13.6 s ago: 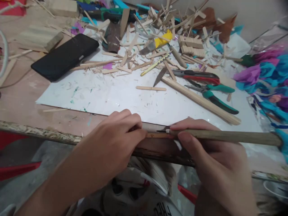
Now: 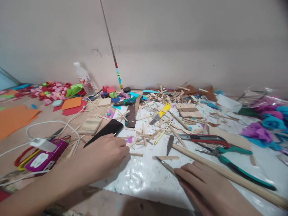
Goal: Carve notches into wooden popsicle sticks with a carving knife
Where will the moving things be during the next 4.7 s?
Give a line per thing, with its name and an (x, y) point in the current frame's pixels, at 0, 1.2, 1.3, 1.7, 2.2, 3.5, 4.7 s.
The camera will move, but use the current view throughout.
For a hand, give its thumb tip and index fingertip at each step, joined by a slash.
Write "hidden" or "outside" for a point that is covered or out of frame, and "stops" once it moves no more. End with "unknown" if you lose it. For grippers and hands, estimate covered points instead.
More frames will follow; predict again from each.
wooden-handled carving knife: (173, 172) (186, 182) (187, 183) (190, 175) (186, 162) (183, 163) (183, 163)
wooden popsicle stick: (166, 158) (162, 174) (162, 175) (166, 178) stops
left hand: (121, 155)/(122, 163) (155, 154)/(146, 161) (158, 158)/(149, 163) (163, 175)/(151, 178) (152, 168)/(147, 174) (166, 159)/(161, 172) (161, 208)/(153, 210)

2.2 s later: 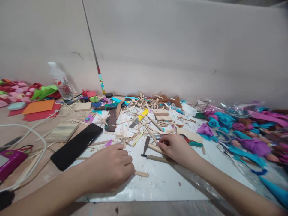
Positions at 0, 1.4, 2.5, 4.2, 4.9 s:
wooden-handled carving knife: (160, 159) (154, 157) (154, 157) hidden (157, 161)
wooden popsicle stick: hidden (146, 158) hidden hidden (147, 195)
left hand: (129, 167)/(123, 174) (140, 154)/(136, 168) (135, 204)/(126, 207) outside (134, 178)/(123, 188)
right hand: (155, 145)/(157, 140) (154, 160)/(152, 170) (161, 209)/outside (116, 158)/(110, 159) (156, 159)/(157, 163)

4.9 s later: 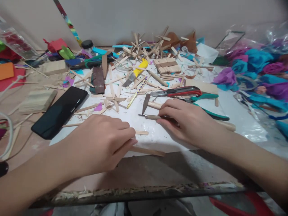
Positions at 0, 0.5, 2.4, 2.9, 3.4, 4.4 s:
wooden-handled carving knife: (160, 119) hidden hidden (242, 208) hidden (180, 129)
wooden popsicle stick: (148, 151) hidden (151, 164) (160, 167) (159, 132) (149, 126)
left hand: (133, 138)/(122, 147) (129, 162)/(130, 174) (147, 202)/(150, 183) (142, 172)/(149, 178) (182, 130)/(163, 125) (153, 116)/(149, 124)

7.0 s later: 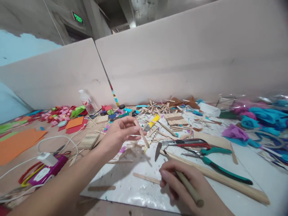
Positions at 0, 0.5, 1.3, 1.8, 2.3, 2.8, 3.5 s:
wooden-handled carving knife: (182, 178) (184, 175) (185, 176) (194, 180) (194, 186) (188, 186) (183, 193)
wooden popsicle stick: hidden hidden hidden (165, 168) (161, 176) (159, 174) (157, 181)
left hand: (144, 128)/(136, 127) (140, 127)/(136, 125) (138, 130)/(136, 128) (155, 167)/(153, 173) (156, 174)/(155, 181) (157, 174)/(153, 182) (163, 179)/(157, 189)
right hand: (159, 170)/(159, 182) (164, 165)/(157, 169) (162, 166)/(163, 182) (163, 166)/(161, 169) (165, 180)/(161, 174) (162, 177)/(158, 184) (154, 186)/(161, 204)

